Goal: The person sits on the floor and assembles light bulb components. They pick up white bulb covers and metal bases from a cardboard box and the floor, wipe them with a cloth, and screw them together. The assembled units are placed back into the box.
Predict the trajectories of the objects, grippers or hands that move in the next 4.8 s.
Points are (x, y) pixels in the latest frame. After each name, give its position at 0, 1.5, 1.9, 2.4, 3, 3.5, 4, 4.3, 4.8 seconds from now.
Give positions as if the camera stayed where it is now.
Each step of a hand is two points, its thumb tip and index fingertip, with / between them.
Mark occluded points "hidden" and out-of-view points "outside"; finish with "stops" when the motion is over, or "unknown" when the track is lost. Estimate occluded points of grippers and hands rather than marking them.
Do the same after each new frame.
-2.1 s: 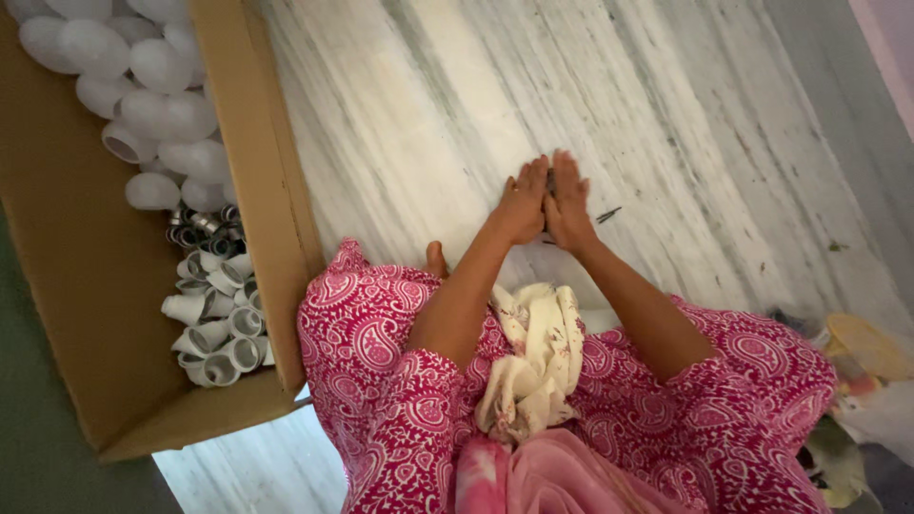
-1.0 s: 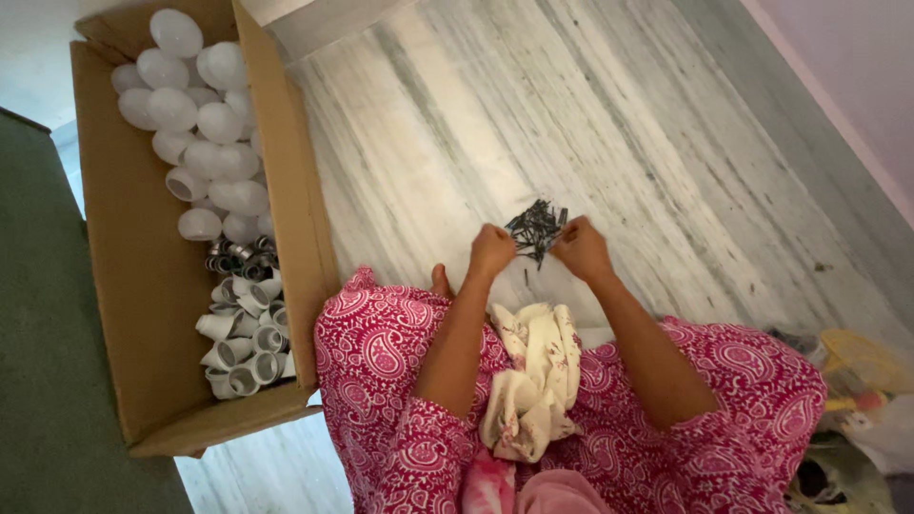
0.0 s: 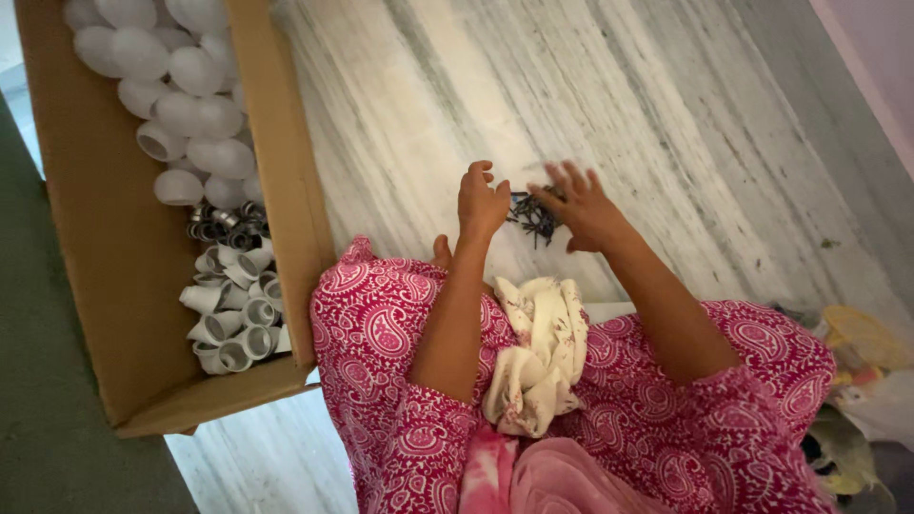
bunch of short black wire pieces: (536, 213) (544, 206) (541, 206) (528, 202) (546, 175) (605, 193) (841, 426) outside (895, 509)
left hand: (507, 184)/(488, 166) (517, 198)/(519, 188) (524, 192)/(528, 188) (507, 181)/(498, 191) (528, 149)/(511, 136) (499, 146)/(483, 134) (500, 155)/(480, 140) (506, 155)/(486, 139) (495, 159)/(473, 140)
right hand: (571, 251)/(532, 188) (564, 224)/(574, 178) (543, 199)/(558, 192) (537, 193)/(554, 184) (548, 189)/(556, 180) (593, 181)/(591, 192) (832, 446)/(814, 448) outside outside/(880, 512)

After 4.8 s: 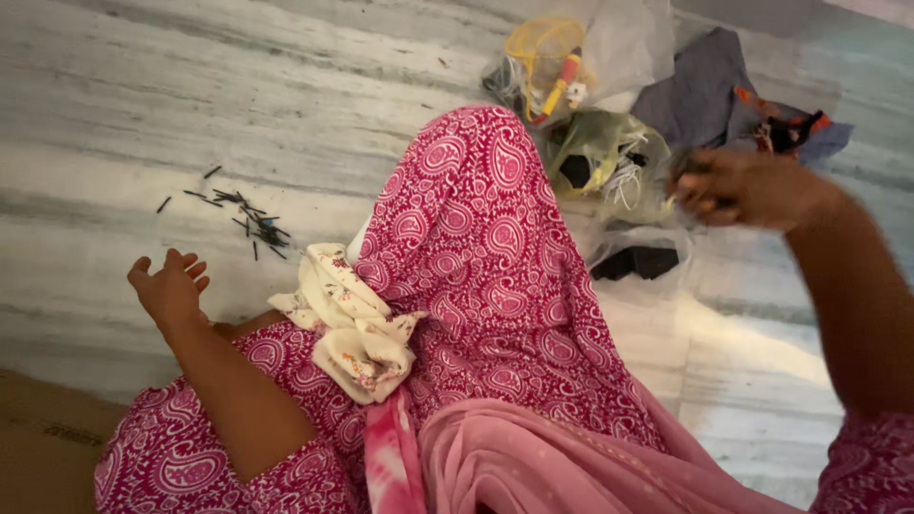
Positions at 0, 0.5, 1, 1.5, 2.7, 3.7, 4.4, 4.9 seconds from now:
bunch of short black wire pieces: (685, 178) (750, 9) hidden hidden hidden hidden hidden hidden
smaller bunch of short black wire pieces: (257, 223) (257, 223) (257, 223) (257, 223) (212, 231) (220, 248) stops
left hand: (173, 254)/(146, 258) (173, 270)/(138, 276) (180, 255)/(146, 259) (201, 279)/(180, 276) (186, 231)/(184, 219) (210, 262)/(211, 258) (216, 255)/(211, 242) (212, 246)/(204, 241)
right hand: (690, 186)/(680, 192) (737, 26)/(751, 32) (647, 25)/(656, 21) outside (225, 209)/(190, 212) (262, 256)/(206, 227) (255, 258)/(186, 238) (252, 247)/(209, 240)

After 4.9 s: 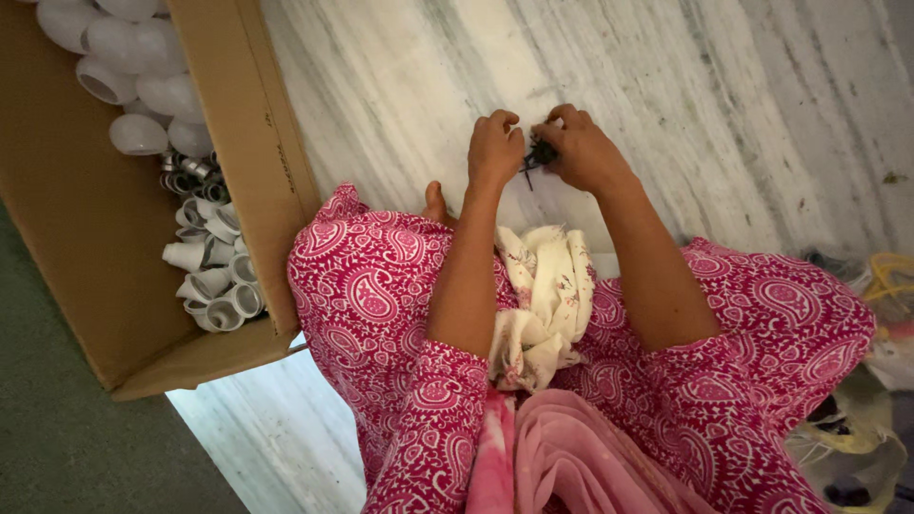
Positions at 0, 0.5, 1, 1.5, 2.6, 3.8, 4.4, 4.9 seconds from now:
smaller bunch of short black wire pieces: (541, 151) (540, 147) (538, 134) (554, 128) outside hidden hidden hidden
left hand: (517, 130)/(512, 118) (512, 148)/(502, 157) (491, 105)/(487, 94) (488, 104)/(482, 92) (501, 134)/(479, 115) (609, 210)/(616, 192) (642, 276)/(643, 255) (644, 272)/(647, 254)
right hand: (551, 169)/(534, 131) (552, 154)/(548, 144) (549, 154)/(550, 144) (565, 144)/(568, 135) outside unknown

